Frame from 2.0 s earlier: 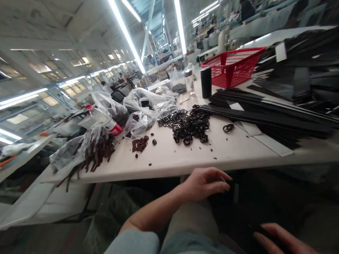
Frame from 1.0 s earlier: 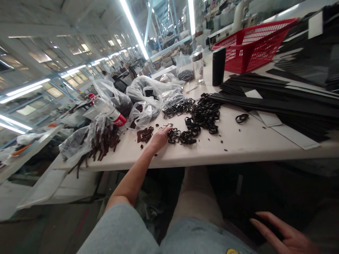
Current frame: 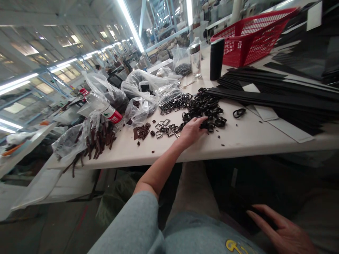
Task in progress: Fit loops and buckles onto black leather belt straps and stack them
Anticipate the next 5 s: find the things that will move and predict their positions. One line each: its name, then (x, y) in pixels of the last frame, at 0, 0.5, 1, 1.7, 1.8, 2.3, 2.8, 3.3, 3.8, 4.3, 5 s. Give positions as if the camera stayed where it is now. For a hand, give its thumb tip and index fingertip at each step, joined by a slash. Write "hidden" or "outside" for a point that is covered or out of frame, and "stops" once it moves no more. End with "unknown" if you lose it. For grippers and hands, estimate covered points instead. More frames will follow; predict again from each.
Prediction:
black leather belt strap: (249, 210) (245, 206) (244, 207) (247, 207) (246, 205) (247, 206) (265, 202) (284, 215) (287, 215) (284, 216) (270, 210)
metal belt buckle: hidden (180, 138) (179, 148) (183, 148) (183, 148) (183, 146) (210, 158) (258, 189) (278, 203) (275, 200) (259, 188)
left hand: (201, 128)/(204, 119) (181, 140)/(180, 138) (178, 153)/(176, 148) (183, 153)/(178, 146) (183, 153)/(178, 146) (182, 153)/(177, 147) (207, 159)/(204, 159) (259, 185)/(253, 182) (281, 210)/(269, 192) (286, 218)/(276, 205) (261, 194)/(250, 186)
right hand: (249, 213)/(247, 210) (247, 211)/(245, 210) (246, 212)/(245, 211) (249, 210)/(247, 211) (250, 211)/(247, 211) (250, 211)/(247, 211) (263, 204)/(256, 201) (277, 214)/(262, 206) (274, 211)/(263, 204) (268, 213)/(263, 218) (266, 216)/(262, 220)

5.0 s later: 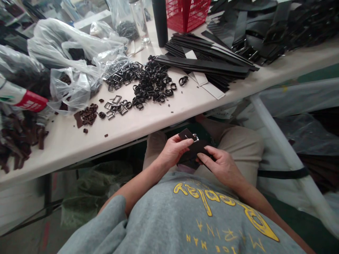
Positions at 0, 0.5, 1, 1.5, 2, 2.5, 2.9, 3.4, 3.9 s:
black leather belt strap: (200, 150) (203, 152) (203, 153) (203, 153) (205, 155) (208, 151) (215, 166) (260, 151) (256, 146)
metal belt buckle: (195, 138) (202, 144) (202, 144) (202, 143) (203, 139) (196, 142) (195, 157) (231, 164) (246, 170)
left hand: (194, 141)/(190, 138) (202, 147)/(199, 143) (199, 141)/(199, 142) (198, 141)/(199, 138) (199, 145)/(207, 142) (204, 146)/(203, 142) (201, 163)/(200, 162) (241, 172)/(230, 174) (254, 175)/(242, 175)
right hand: (198, 154)/(197, 158) (197, 151)/(197, 156) (198, 152)/(197, 156) (199, 151)/(198, 159) (201, 148)/(202, 158) (201, 149)/(202, 158) (211, 167)/(218, 176) (250, 152)/(250, 150) (239, 174)/(226, 159)

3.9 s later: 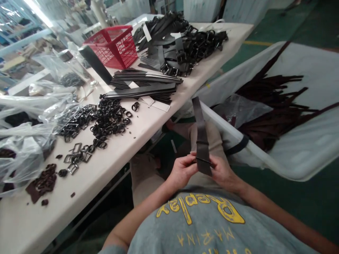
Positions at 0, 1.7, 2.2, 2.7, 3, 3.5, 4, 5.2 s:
black leather belt strap: (202, 140) hidden hidden (179, 165) (165, 159) (165, 156) (163, 155) (167, 157)
black belt loop: hidden (110, 138) (110, 137) (112, 140) (139, 146) (165, 154) (171, 159) (172, 164)

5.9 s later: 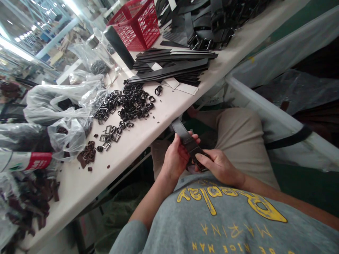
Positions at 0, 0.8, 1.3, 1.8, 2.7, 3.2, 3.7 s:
black leather belt strap: (187, 140) (185, 138) (198, 61) outside hidden hidden hidden
black leather belt strap: hidden hidden hidden hidden (165, 70) (212, 106) (238, 137)
left hand: (179, 133)/(190, 135) (196, 149)/(198, 145) unknown

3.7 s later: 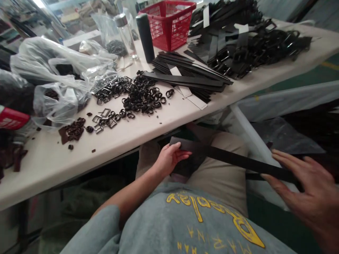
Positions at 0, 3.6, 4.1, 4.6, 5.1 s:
black leather belt strap: (233, 159) hidden (193, 164) (196, 173) (197, 171)
black belt loop: hidden (133, 138) (172, 150) (171, 163) (174, 159)
left hand: (183, 142)/(184, 144) (127, 138)/(127, 141) (171, 150)/(169, 151) (172, 155)/(175, 159) (175, 148)/(182, 152)

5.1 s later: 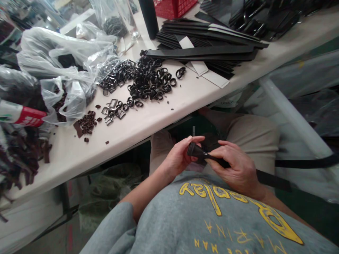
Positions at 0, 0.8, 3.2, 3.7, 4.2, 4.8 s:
black leather belt strap: (220, 162) (220, 157) hidden hidden (212, 152) (225, 157)
black belt loop: (191, 149) (207, 148) hidden hidden (205, 149) (207, 148)
metal belt buckle: hidden hidden (128, 124) (129, 123) (133, 121) (203, 146)
left hand: (192, 136)/(199, 140) (206, 149)/(208, 142) (127, 125)/(125, 118) (130, 129)/(127, 120) (134, 118)/(133, 122) (204, 144)/(204, 145)

